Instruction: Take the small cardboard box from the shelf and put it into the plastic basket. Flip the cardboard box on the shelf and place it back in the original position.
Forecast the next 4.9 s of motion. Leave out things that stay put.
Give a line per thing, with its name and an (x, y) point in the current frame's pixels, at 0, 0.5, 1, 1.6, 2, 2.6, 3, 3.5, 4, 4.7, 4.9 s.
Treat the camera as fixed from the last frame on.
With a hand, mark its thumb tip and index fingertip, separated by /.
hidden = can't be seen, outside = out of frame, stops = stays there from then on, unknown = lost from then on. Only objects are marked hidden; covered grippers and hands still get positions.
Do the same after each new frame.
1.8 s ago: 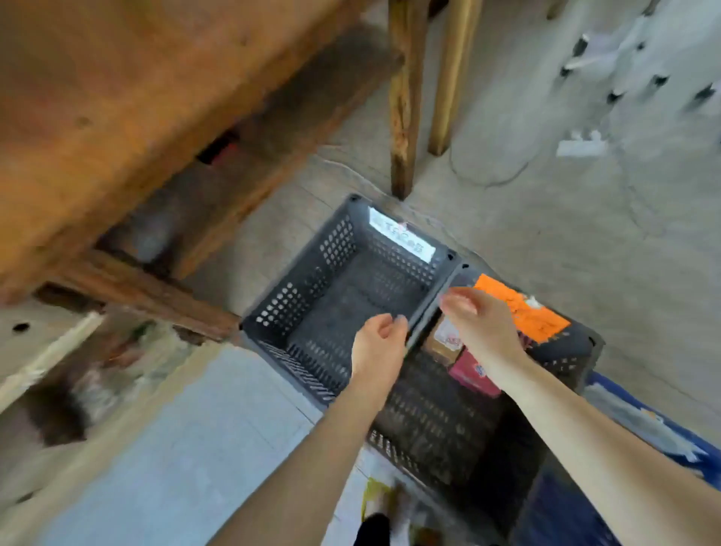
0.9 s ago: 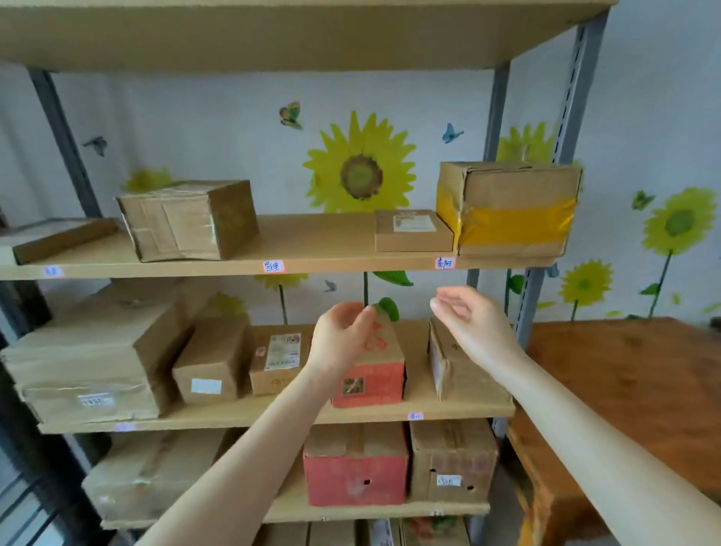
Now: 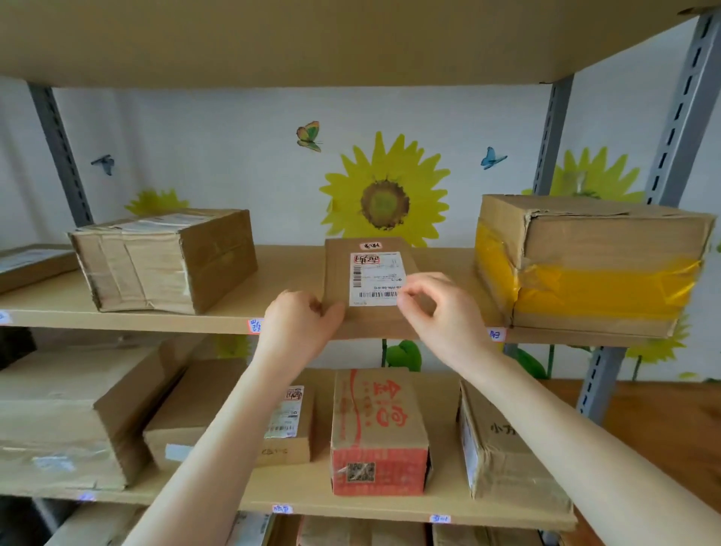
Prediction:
flat brown cardboard box with shipping label: (372, 281) (353, 268) (439, 387) hidden hidden hidden hidden hidden hidden hidden hidden
left hand: (337, 296)/(320, 315) (313, 323)/(300, 315) (378, 455)/(369, 438) outside unknown
right hand: (399, 296)/(395, 291) (380, 320)/(407, 275) (502, 455)/(513, 423) unknown

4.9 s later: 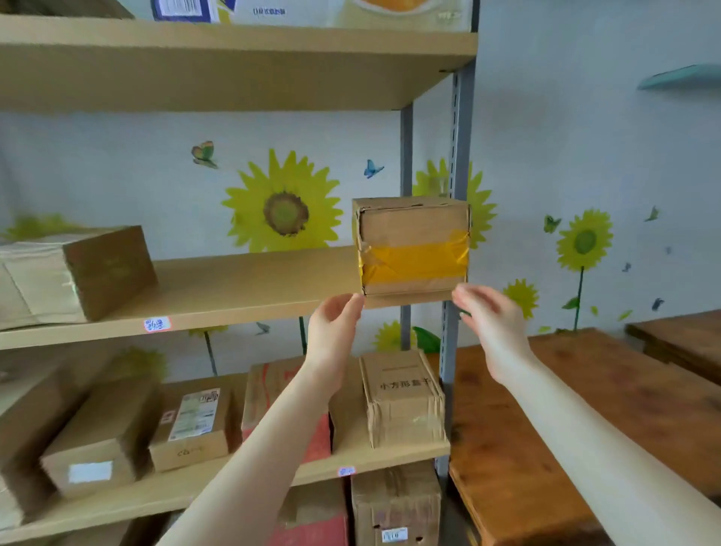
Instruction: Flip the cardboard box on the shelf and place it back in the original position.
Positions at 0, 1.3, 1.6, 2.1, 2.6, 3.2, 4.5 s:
cardboard box with yellow tape: (411, 245) (398, 239) (398, 246) (406, 234) (402, 253) (407, 242) (423, 239)
brown cardboard box with black Chinese print: (401, 397) (401, 397) (401, 397) (401, 397) (401, 397) (401, 397) (389, 383)
left hand: (360, 296)/(365, 298) (380, 241)/(372, 208) (325, 258)/(331, 261) (335, 252)/(331, 238) (369, 267)/(349, 241) (373, 258)/(357, 247) (371, 392)/(368, 395)
right hand: (456, 289)/(454, 285) (435, 188)/(419, 202) (439, 217)/(431, 203) (469, 255)/(459, 249) (452, 253)/(437, 248) (456, 252)/(455, 252) (428, 397)/(423, 391)

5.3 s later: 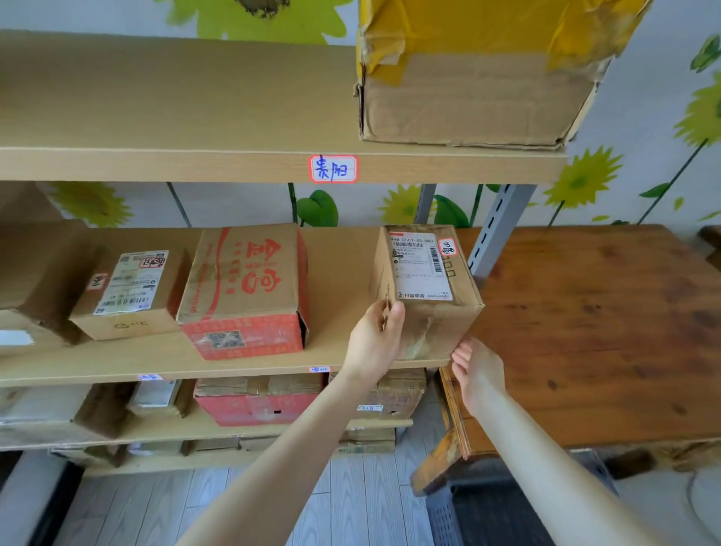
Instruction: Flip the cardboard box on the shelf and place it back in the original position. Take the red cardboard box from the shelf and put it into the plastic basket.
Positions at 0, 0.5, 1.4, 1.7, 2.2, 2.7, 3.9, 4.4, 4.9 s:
red and brown cardboard box: (248, 290) (248, 290) (226, 295) (243, 284) (234, 289) (227, 412) outside outside outside
left hand: (399, 299)/(396, 301) (178, 301)/(177, 286) (165, 302)/(183, 289) (183, 316)/(182, 294) (181, 333)/(171, 313) (149, 399)/(144, 403) outside outside outside
right hand: (462, 348)/(456, 351) (308, 299)/(311, 305) (257, 291)/(258, 303) (288, 293)/(286, 288) (305, 315)/(297, 296) (303, 458)/(307, 434) outside outside outside

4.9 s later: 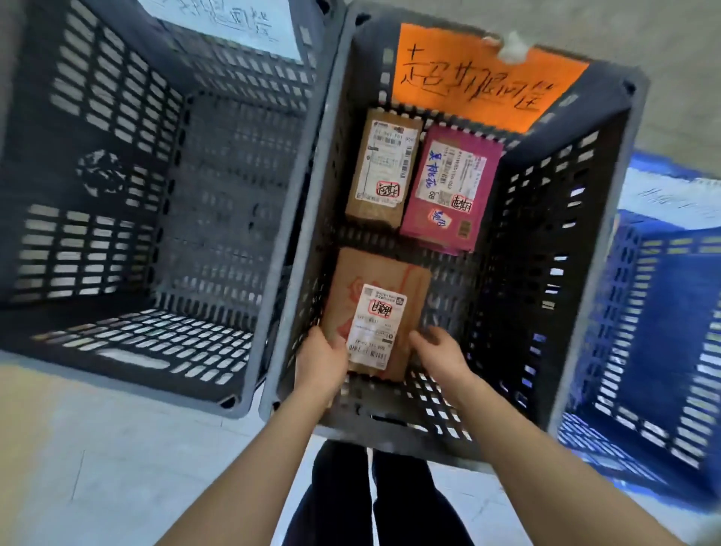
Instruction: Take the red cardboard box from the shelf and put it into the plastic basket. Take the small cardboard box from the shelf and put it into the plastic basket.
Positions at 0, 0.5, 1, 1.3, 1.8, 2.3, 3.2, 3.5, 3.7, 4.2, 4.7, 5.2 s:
small square cardboard box with shipping label: hidden hidden hidden hidden hidden hidden hidden hidden hidden outside (527, 359) (681, 417)

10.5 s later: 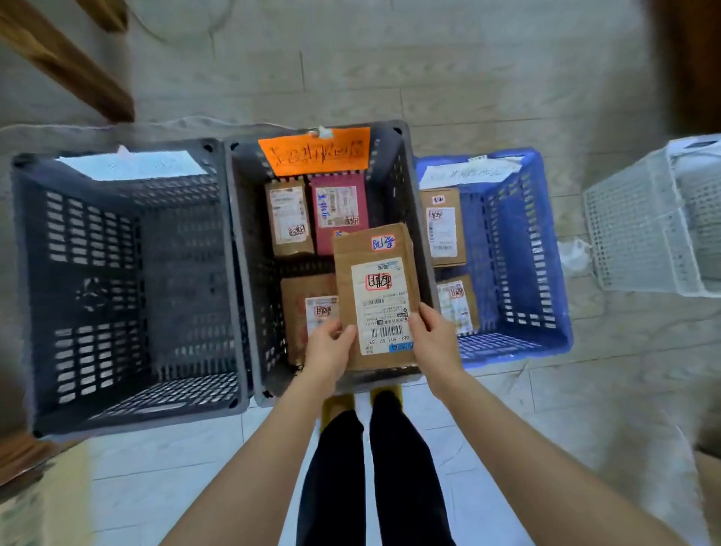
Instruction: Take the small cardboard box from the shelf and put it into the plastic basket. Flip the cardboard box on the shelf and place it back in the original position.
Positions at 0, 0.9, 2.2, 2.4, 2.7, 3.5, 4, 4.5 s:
left hand: (350, 324)/(355, 317) (359, 324)/(363, 331) unknown
right hand: (412, 310)/(410, 303) (398, 317)/(395, 315) unknown

